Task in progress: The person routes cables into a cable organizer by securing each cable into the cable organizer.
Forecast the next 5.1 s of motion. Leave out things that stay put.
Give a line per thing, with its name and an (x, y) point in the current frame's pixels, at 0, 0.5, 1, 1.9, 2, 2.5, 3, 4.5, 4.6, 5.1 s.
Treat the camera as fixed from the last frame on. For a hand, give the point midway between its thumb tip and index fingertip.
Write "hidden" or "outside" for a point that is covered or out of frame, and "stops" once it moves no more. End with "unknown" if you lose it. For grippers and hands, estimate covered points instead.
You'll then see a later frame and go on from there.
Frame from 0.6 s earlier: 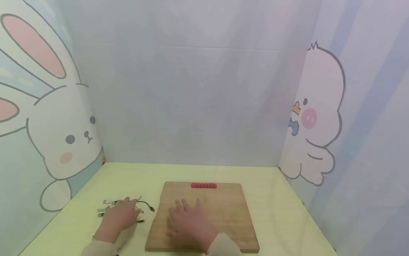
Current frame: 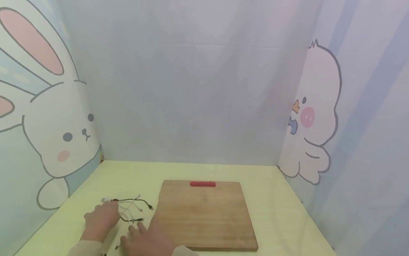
white USB cable: (130, 220) (130, 220) (133, 221) (132, 220) (131, 220) (131, 218) (131, 215) (191, 191) (193, 191) (196, 189)
left hand: (112, 216) (115, 220) (115, 219) (121, 218) (120, 217) (117, 212) (128, 195) (190, 175) (192, 174) (195, 176)
right hand: outside outside outside outside outside outside outside (188, 220) (189, 220) (190, 218)

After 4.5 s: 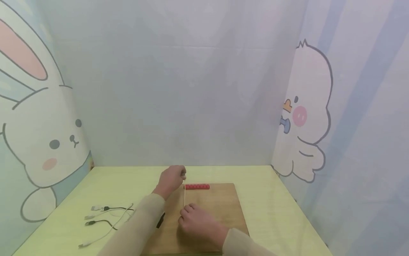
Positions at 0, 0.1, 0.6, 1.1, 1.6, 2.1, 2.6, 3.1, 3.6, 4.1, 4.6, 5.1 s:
white USB cable: (185, 195) (187, 195) (190, 192) (192, 192) (191, 192) (191, 192) (191, 192) (192, 194) (189, 202) stops
white USB cable: (112, 229) (112, 229) (112, 229) (112, 229) (112, 229) (112, 229) (112, 229) (112, 229) (112, 229) (112, 229) (112, 229) (118, 223)
left hand: (184, 178) (186, 178) (189, 179) (189, 181) (188, 183) (189, 183) (187, 182) (179, 179) (161, 179) (140, 189) (115, 214) (111, 230)
right hand: (182, 225) (184, 225) (185, 223) (187, 221) (188, 221) (188, 224) (184, 223) (183, 217) (177, 221) (160, 225) (146, 248) (141, 246)

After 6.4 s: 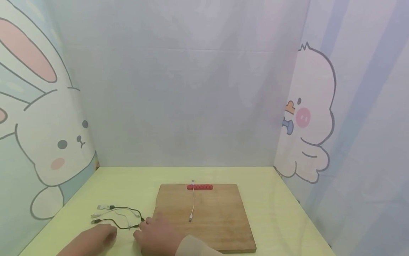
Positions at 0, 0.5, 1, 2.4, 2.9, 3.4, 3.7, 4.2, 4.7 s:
white USB cable: (121, 240) (108, 252) (106, 250) (117, 233) (128, 222) (149, 215) (159, 211) (170, 206) (183, 201)
left hand: (112, 255) (89, 250) (89, 241) (121, 214) (129, 205) (148, 195) (155, 192) (166, 189) (178, 184)
right hand: (140, 250) outside outside outside (140, 252) (154, 245) (166, 233) (176, 226) (184, 223)

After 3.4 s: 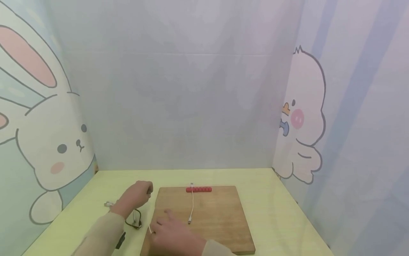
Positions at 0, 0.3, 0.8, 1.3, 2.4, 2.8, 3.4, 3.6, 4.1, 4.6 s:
white USB cable: (149, 213) (157, 209) (167, 205) (180, 201) (195, 197) stops
left hand: (147, 198) (154, 194) (165, 191) (177, 186) (194, 183) (194, 185) (192, 185) (193, 185) (193, 186) (193, 188)
right hand: (153, 247) (165, 234) (176, 227) (183, 225) (195, 225) stops

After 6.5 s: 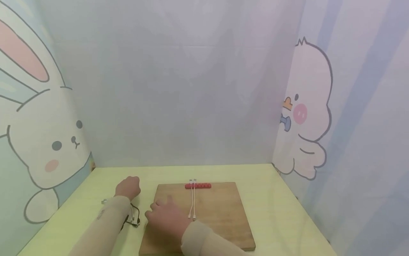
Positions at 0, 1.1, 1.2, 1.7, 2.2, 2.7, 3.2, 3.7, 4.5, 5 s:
black USB cable: (135, 208) (135, 208) (134, 208) (132, 212) (136, 207) (139, 203) (141, 201) (143, 199) (162, 192) (178, 190)
left hand: (132, 192) (125, 196) (124, 195) (125, 195) (131, 192) (134, 188) (136, 186) (145, 183) (164, 179) (179, 175)
right hand: (148, 223) (131, 241) (132, 243) (136, 246) (135, 249) (140, 238) (143, 229) unknown

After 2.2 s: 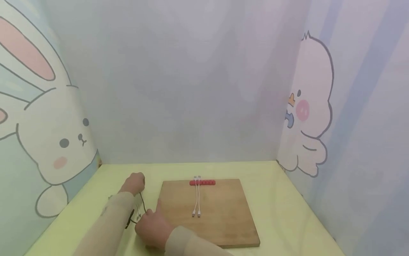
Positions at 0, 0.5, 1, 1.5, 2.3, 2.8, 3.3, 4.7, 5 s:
black USB cable: (142, 201) (145, 197) (148, 196) (149, 194) (168, 187) (182, 185) (196, 185) (202, 191) (202, 191)
left hand: (138, 188) (140, 184) (142, 182) (151, 179) (169, 175) (183, 172) (197, 172) (201, 179) (201, 179)
right hand: (142, 242) (146, 232) (150, 223) unknown

